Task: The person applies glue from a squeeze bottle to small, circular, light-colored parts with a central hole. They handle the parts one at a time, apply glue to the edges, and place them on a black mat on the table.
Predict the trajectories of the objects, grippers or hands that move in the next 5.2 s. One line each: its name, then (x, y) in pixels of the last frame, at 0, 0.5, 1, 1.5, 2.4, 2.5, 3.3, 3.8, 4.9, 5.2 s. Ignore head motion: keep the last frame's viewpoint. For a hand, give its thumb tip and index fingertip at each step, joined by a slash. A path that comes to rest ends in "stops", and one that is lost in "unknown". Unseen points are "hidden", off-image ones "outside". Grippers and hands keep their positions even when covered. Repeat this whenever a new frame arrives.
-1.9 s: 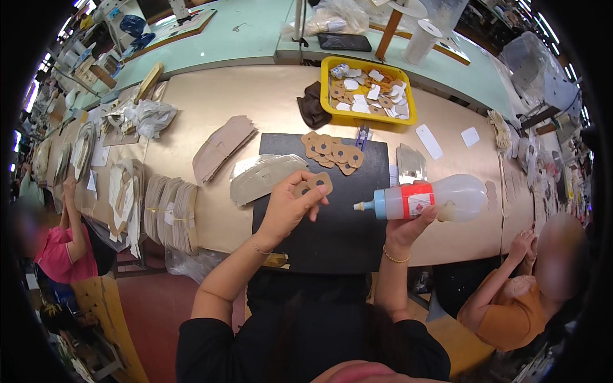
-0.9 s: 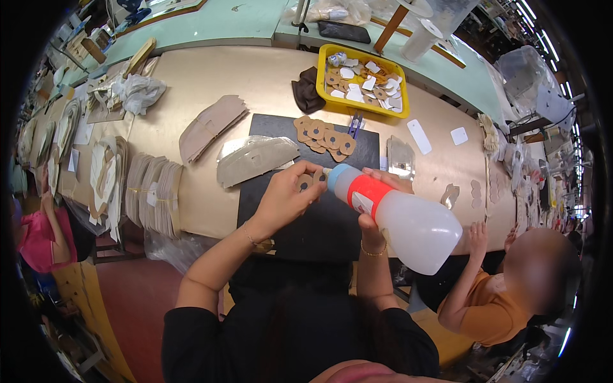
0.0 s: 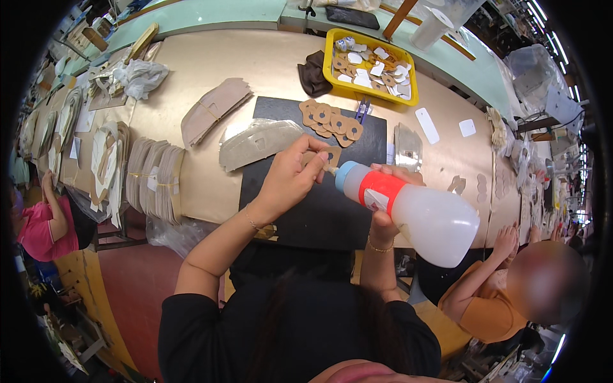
translucent glue squeeze bottle with red label and blue cap: (407, 207) (418, 211) (422, 208) (405, 206) (440, 211) (433, 210) (401, 220) (410, 221) (406, 210) (417, 212)
small tan piece with holes: (323, 157) (335, 159) (348, 138) stops
small tan piece with holes: hidden hidden (312, 151) (318, 168) (316, 166) (317, 167) (317, 166) (300, 114) hidden hidden
left hand: (328, 155)/(326, 153) (335, 158)/(331, 158) (318, 147)/(317, 138) (328, 165)/(327, 161) (323, 164)/(320, 164) (324, 165)/(321, 165) (328, 165)/(323, 164) (308, 113)/(300, 101) (331, 168)/(333, 163) (330, 161)/(333, 157)
right hand: (371, 224)/(395, 169) (399, 228)/(395, 183) (412, 224)/(406, 178) (366, 218)/(399, 168) (419, 210)/(440, 184) (417, 216)/(429, 182) (366, 237)/(387, 186) (374, 232)/(395, 185) (359, 226)/(401, 172) (380, 232)/(415, 176)

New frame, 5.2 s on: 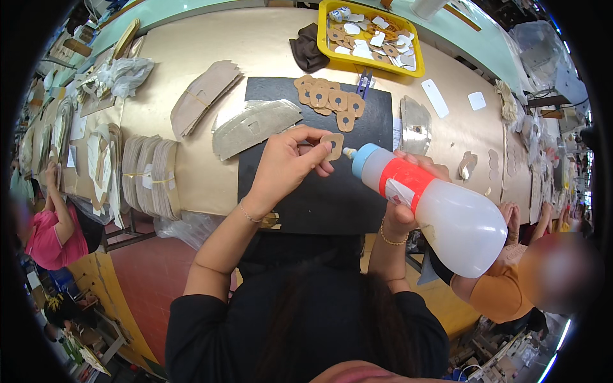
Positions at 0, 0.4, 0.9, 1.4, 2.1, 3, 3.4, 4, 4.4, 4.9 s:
translucent glue squeeze bottle with red label and blue cap: (429, 199) (417, 199) (427, 194) (456, 194) (478, 198) (473, 200) (485, 196) (396, 142) (359, 156) (369, 163)
small tan piece with holes: (325, 147) (327, 146) (329, 152) (325, 119) hidden hidden hidden hidden hidden hidden
left hand: (330, 142)/(334, 138) (332, 144)/(333, 139) (335, 150)/(337, 146) (326, 119)/(324, 113) (379, 338)/(439, 316) outside (353, 274)/(449, 319) (363, 188)/(355, 117) (363, 178)/(367, 135) (375, 197)/(373, 134)
right hand: (388, 223)/(426, 157) (376, 222)/(405, 155) (388, 215)/(423, 149) (430, 208)/(452, 157) (485, 227)/(480, 173) (482, 224)/(472, 171) (486, 222)/(473, 167) (424, 152)/(377, 123) (385, 209)/(343, 183) (350, 176)/(377, 139)

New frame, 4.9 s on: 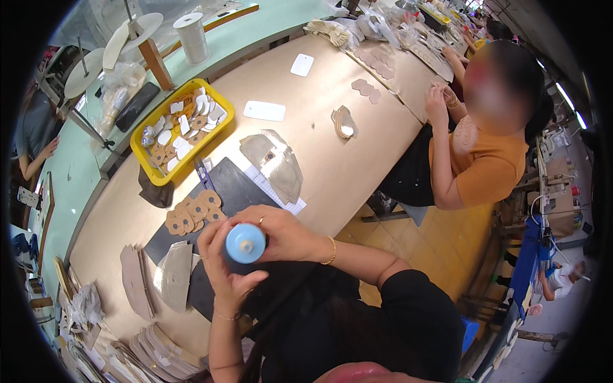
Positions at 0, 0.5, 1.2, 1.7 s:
translucent glue squeeze bottle with red label and blue cap: (247, 238) (293, 85) (230, 62) (194, 77)
left hand: (264, 266)/(221, 227) (275, 236)/(270, 220) (277, 227)/(278, 223) (178, 260)/(213, 265)
right hand: (246, 260)/(233, 219) (289, 93)/(298, 74) (219, 71)/(237, 49) (327, 28)/(307, 19)

